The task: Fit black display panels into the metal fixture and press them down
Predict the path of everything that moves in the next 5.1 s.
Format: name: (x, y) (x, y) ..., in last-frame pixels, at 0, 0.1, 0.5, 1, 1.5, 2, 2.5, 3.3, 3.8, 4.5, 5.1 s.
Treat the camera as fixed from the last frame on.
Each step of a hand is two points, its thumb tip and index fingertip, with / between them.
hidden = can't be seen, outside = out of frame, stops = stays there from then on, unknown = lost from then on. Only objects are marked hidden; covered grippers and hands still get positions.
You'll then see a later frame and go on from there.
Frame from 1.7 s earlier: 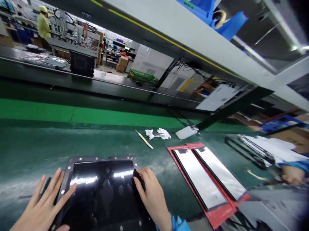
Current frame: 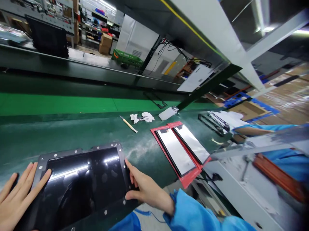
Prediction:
black display panel: (82, 187) (83, 186) (84, 181) (84, 187) (80, 188) (84, 191) (85, 174) (87, 134) (86, 136) (90, 137) (90, 138)
right hand: (127, 195)/(127, 158) (125, 200)/(126, 155) (123, 195)/(126, 154) (114, 157)/(111, 149) (97, 151)/(85, 149) (106, 152)/(101, 144) (124, 137)/(119, 131) (117, 128)/(118, 116) (125, 123)/(117, 117) (124, 122)/(116, 118) (123, 122)/(116, 118)

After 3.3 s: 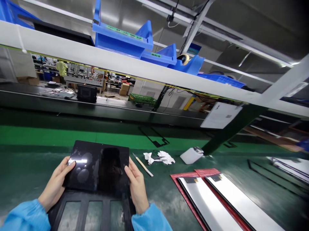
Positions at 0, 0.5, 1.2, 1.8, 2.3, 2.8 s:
black display panel: (99, 168) (98, 170) (101, 172) (100, 173) (95, 146) (86, 134)
left hand: (76, 163)/(77, 155) (76, 163)/(77, 158) (65, 156)/(79, 156) (64, 157)/(79, 158) (75, 140)/(77, 141) (76, 126)/(73, 124)
right hand: (126, 166)/(128, 154) (134, 163)/(127, 155) (133, 161)/(127, 156) (132, 161)/(126, 156) (132, 161)/(126, 157) (132, 162)/(125, 160)

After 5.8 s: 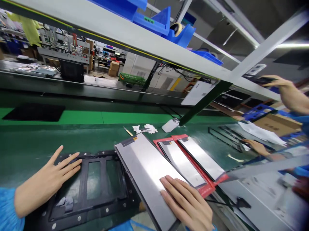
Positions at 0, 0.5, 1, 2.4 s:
black display panel: (152, 176) (116, 171) (81, 166) (81, 177)
left hand: (67, 177)/(83, 167) (51, 177)/(55, 171) (62, 189)/(65, 166) (52, 185)/(64, 167)

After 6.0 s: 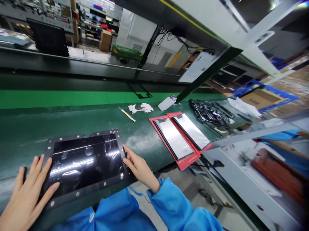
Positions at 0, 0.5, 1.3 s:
left hand: (54, 184)/(52, 160) (61, 202)/(50, 165) (65, 205)/(54, 163)
right hand: (126, 159)/(124, 146) (124, 157)/(123, 143) (98, 134)/(90, 127)

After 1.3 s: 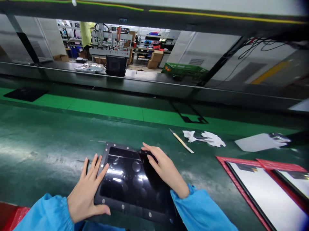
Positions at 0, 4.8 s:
black display panel: (133, 180) (61, 95)
black display panel: (268, 198) outside
left hand: (110, 210)/(109, 165) (113, 162)/(130, 165)

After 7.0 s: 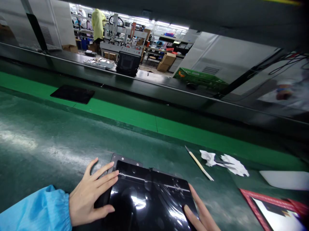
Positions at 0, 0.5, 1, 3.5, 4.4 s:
black display panel: (150, 202) (150, 202) (150, 217) (146, 211) (141, 209)
left hand: (111, 200)/(119, 177) (110, 200)/(119, 177) (104, 187)/(116, 174) (111, 213)/(119, 182) (105, 209)/(114, 184)

